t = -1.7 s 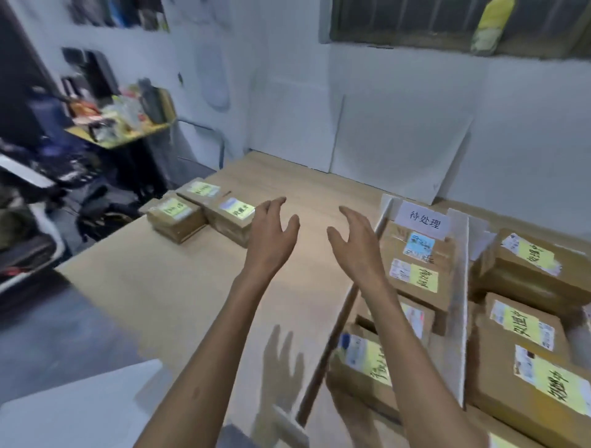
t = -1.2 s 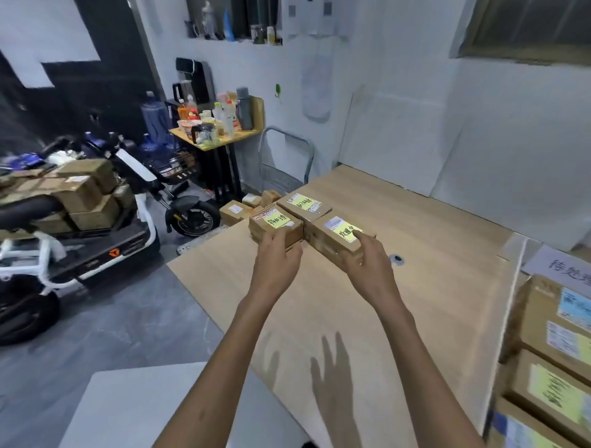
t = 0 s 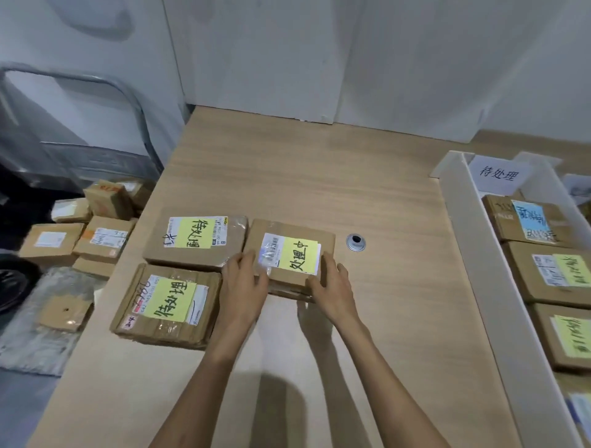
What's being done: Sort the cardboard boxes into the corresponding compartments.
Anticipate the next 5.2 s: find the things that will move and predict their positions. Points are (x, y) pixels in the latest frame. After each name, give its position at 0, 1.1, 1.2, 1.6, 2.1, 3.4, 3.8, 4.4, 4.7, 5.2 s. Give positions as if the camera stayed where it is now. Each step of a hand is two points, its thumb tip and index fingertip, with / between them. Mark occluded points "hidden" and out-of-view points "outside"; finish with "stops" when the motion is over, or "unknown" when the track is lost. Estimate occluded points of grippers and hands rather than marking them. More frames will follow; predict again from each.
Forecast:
cardboard box labeled 处理中: (288, 258) (551, 337) outside outside outside outside stops
left hand: (262, 269)/(257, 251) (557, 396)/(555, 353) outside outside outside outside outside outside outside outside
right hand: (312, 277)/(317, 252) outside outside outside outside outside outside outside outside (272, 416)/(269, 362)

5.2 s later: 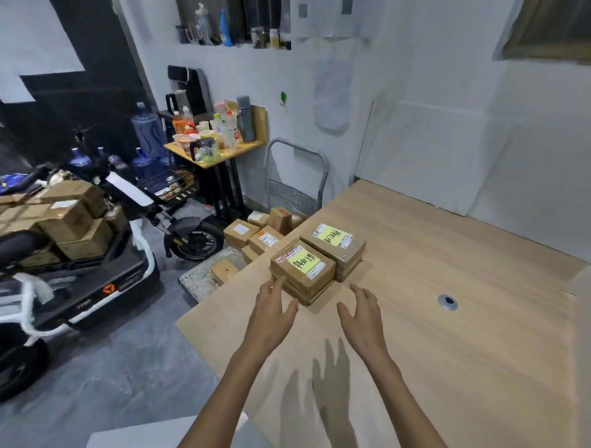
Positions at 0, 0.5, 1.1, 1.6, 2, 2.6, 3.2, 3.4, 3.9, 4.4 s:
taped cardboard box labeled 待处理 with red-marked sticker: (303, 269) (303, 269) (306, 270) (316, 288) (403, 336) outside outside outside outside outside
left hand: (295, 296)/(285, 273) (280, 253)/(277, 239) (291, 256)/(296, 243) (300, 275)/(306, 263) (374, 330)/(385, 312) outside outside outside outside outside
right hand: (343, 303)/(352, 284) (310, 269)/(321, 253) (302, 268)/(316, 256) (319, 292)/(330, 286) (418, 369)/(430, 357) outside outside outside outside outside

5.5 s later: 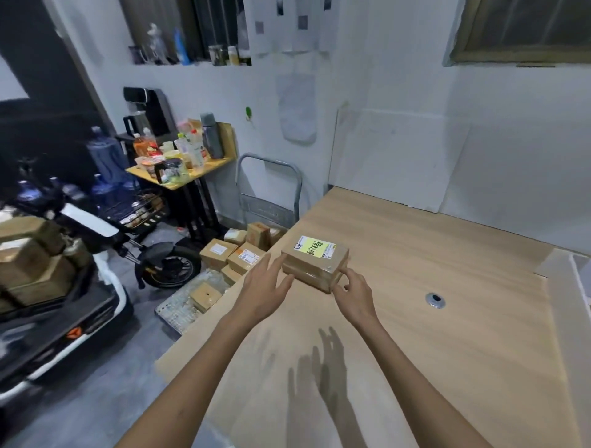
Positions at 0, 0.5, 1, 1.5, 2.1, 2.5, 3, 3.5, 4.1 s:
pale cardboard box labeled 待处理: (315, 260) (315, 260) (320, 267) (346, 278) (588, 438) outside outside outside outside
left hand: (290, 274)/(284, 252) (283, 248)/(281, 236) (296, 248)/(298, 237) (318, 258)/(324, 244) (542, 422)/(567, 388) outside outside outside outside
right hand: (335, 283)/(336, 269) (322, 265)/(327, 257) (327, 264)/(337, 256) (354, 277)/(366, 267) outside outside outside outside outside

